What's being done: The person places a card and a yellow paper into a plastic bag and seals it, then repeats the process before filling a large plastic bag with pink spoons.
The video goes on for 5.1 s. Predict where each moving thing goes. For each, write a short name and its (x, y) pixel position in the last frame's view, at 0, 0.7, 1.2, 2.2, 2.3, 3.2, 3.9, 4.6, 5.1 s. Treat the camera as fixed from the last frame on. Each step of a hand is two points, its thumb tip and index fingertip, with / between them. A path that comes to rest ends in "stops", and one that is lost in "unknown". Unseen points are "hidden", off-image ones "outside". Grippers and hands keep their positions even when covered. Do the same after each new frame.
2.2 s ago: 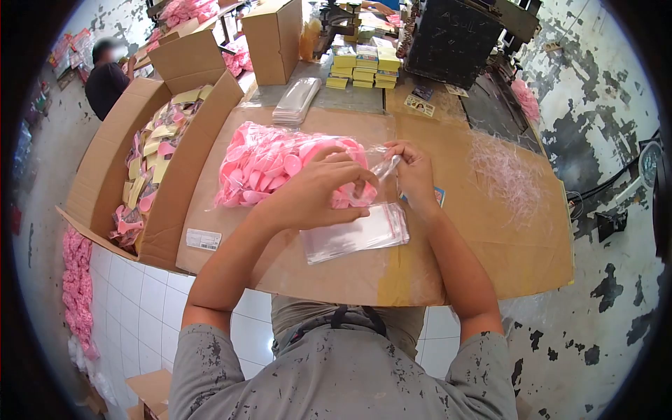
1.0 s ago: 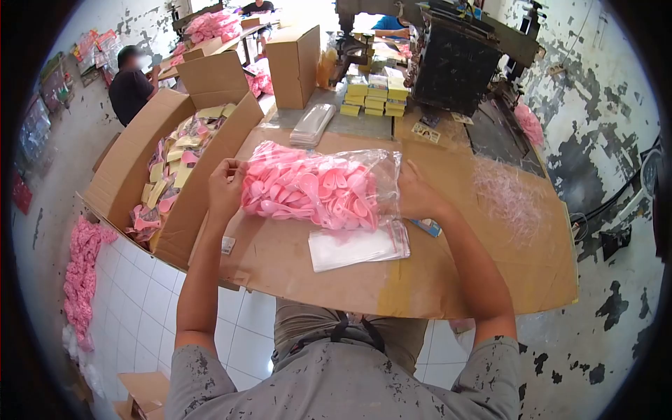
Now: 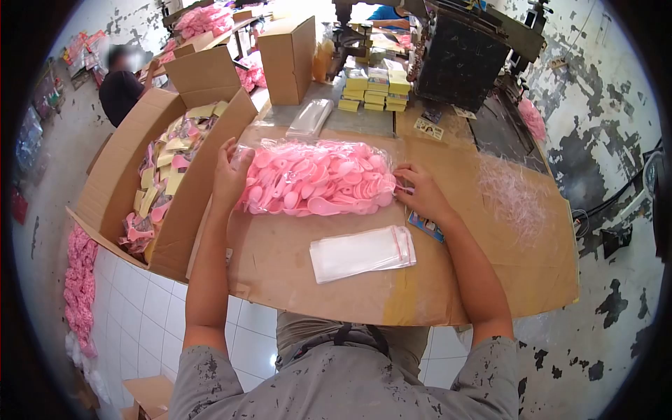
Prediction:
pink plastic spoon: hidden hidden (398, 180) (384, 180) (385, 179) hidden hidden hidden hidden
pink plastic spoon: hidden hidden hidden hidden hidden (398, 184) (415, 134) (418, 127) (418, 127)
left hand: (245, 149)/(237, 145) (228, 144)/(244, 146) (224, 145)/(227, 149) (237, 148)/(239, 151) stops
right hand: (396, 191)/(395, 175) (427, 156)/(431, 142) (398, 184)/(398, 170) (375, 188)/(377, 174) (379, 189)/(379, 173) (391, 194)/(393, 191) (417, 160)/(419, 141) (426, 165)/(430, 154) (402, 170)/(400, 159)

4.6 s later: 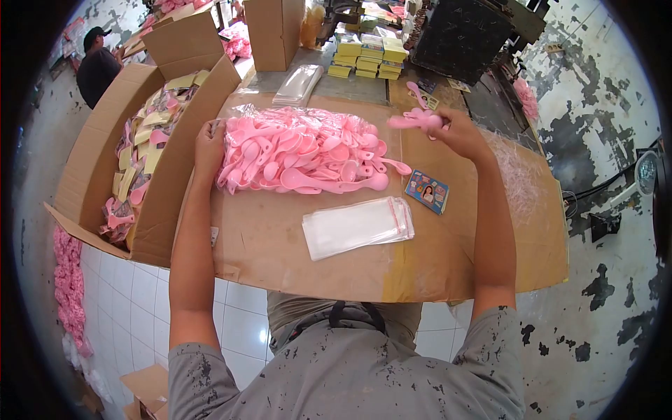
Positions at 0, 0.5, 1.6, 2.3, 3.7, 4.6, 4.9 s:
bunch of pink spoons: hidden hidden (384, 153) (404, 159) (436, 138) hidden hidden
right hand: (425, 134)/(428, 124) (400, 139)/(397, 127) (382, 156)/(376, 146) (421, 162)/(416, 150) (369, 152)/(370, 141) (376, 162)/(374, 142) (381, 161)/(375, 148)

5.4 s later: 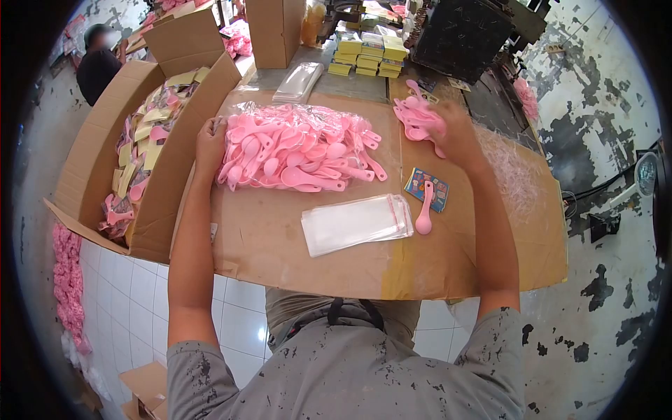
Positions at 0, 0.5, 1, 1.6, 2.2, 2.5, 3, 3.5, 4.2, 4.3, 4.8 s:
pink plastic spoon: (425, 209) (425, 209) (425, 209) (425, 209) (424, 216) (423, 218) (439, 122) hidden hidden hidden hidden
bunch of pink spoons: hidden (374, 136) (392, 150) hidden hidden hidden hidden hidden hidden hidden hidden
bunch of pink spoons: hidden hidden hidden hidden hidden hidden hidden hidden (360, 135) (366, 139) (390, 137)
right hand: (428, 128)/(429, 107) (389, 140)/(386, 119) (392, 159)/(388, 143) (390, 140)/(384, 123) (428, 224)/(427, 215) (430, 226)/(427, 215) (446, 126)/(447, 115) (385, 165)/(386, 149) (366, 142)/(359, 123) (372, 146)/(367, 129) (412, 145)/(407, 127)

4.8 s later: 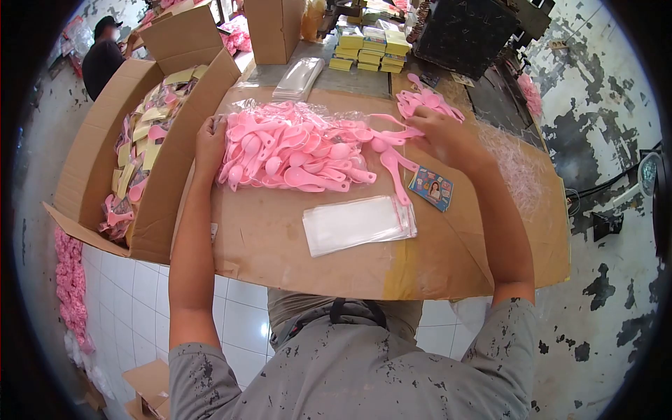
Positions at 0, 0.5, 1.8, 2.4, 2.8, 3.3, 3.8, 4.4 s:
pink plastic spoon: (396, 177) (396, 177) (396, 177) (396, 177) (396, 177) (386, 139) (403, 124) hidden
pink plastic spoon: hidden hidden hidden (359, 132) (429, 112) hidden hidden hidden
right hand: (416, 143)/(411, 124) (409, 144)/(401, 127) (454, 113)/(457, 100) (371, 144)/(362, 129) (434, 124)/(429, 106) (393, 155)/(389, 144) (427, 130)/(420, 119) (367, 157)/(353, 141)

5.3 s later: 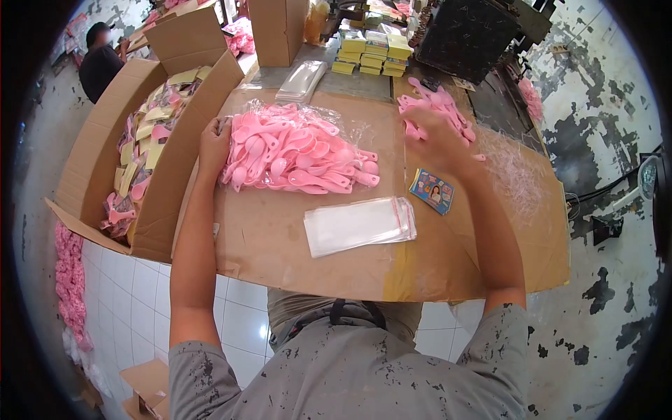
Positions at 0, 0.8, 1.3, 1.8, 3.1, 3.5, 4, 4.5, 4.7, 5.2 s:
bunch of pink spoons: hidden (381, 147) (422, 125) hidden hidden hidden hidden hidden hidden hidden
bunch of pink spoons: hidden hidden hidden hidden (383, 153) (416, 117) hidden hidden hidden hidden
pink plastic spoon: hidden hidden hidden hidden (381, 182) (381, 182) (378, 175) (377, 171) (371, 168) (427, 111)
right hand: (406, 139)/(404, 121) (384, 162)/(395, 150) (417, 135)/(416, 113) (375, 186)/(380, 177) (409, 147)/(400, 136) (411, 142)/(403, 116) (385, 177)/(380, 161) (383, 179)/(385, 166) (375, 175)/(378, 163) (428, 109)/(431, 92)

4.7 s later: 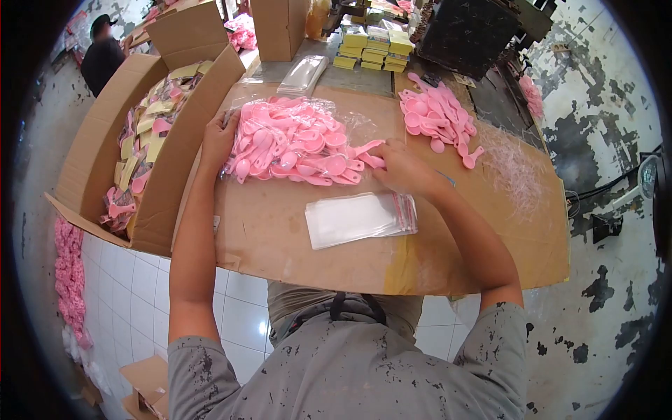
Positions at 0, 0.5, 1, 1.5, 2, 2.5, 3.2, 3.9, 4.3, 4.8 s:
pink plastic spoon: (373, 161) (429, 104) hidden hidden hidden hidden hidden hidden hidden hidden
bunch of pink spoons: hidden hidden hidden (367, 168) (418, 123) hidden hidden hidden hidden hidden
pink plastic spoon: hidden hidden hidden hidden (383, 181) (391, 161) hidden hidden hidden hidden
bunch of pink spoons: hidden hidden hidden hidden hidden hidden hidden (370, 139) (399, 149) hidden
left hand: (238, 111)/(239, 113) (238, 112)/(239, 114) (229, 108)/(241, 108) (249, 122)/(228, 97) (241, 118)/(236, 108) (232, 111)/(243, 114) (247, 116)/(238, 107) (239, 111)/(237, 113) (242, 108)/(235, 111) (242, 111)/(238, 116)
right hand: (377, 168)/(379, 156) (430, 103)/(433, 86) (363, 164)/(357, 150) (371, 176)/(361, 154) (435, 134)/(437, 122) (395, 165)/(398, 152) (411, 146)/(416, 141) (382, 151)/(377, 141) (416, 161)/(422, 153) (368, 162)/(365, 142)

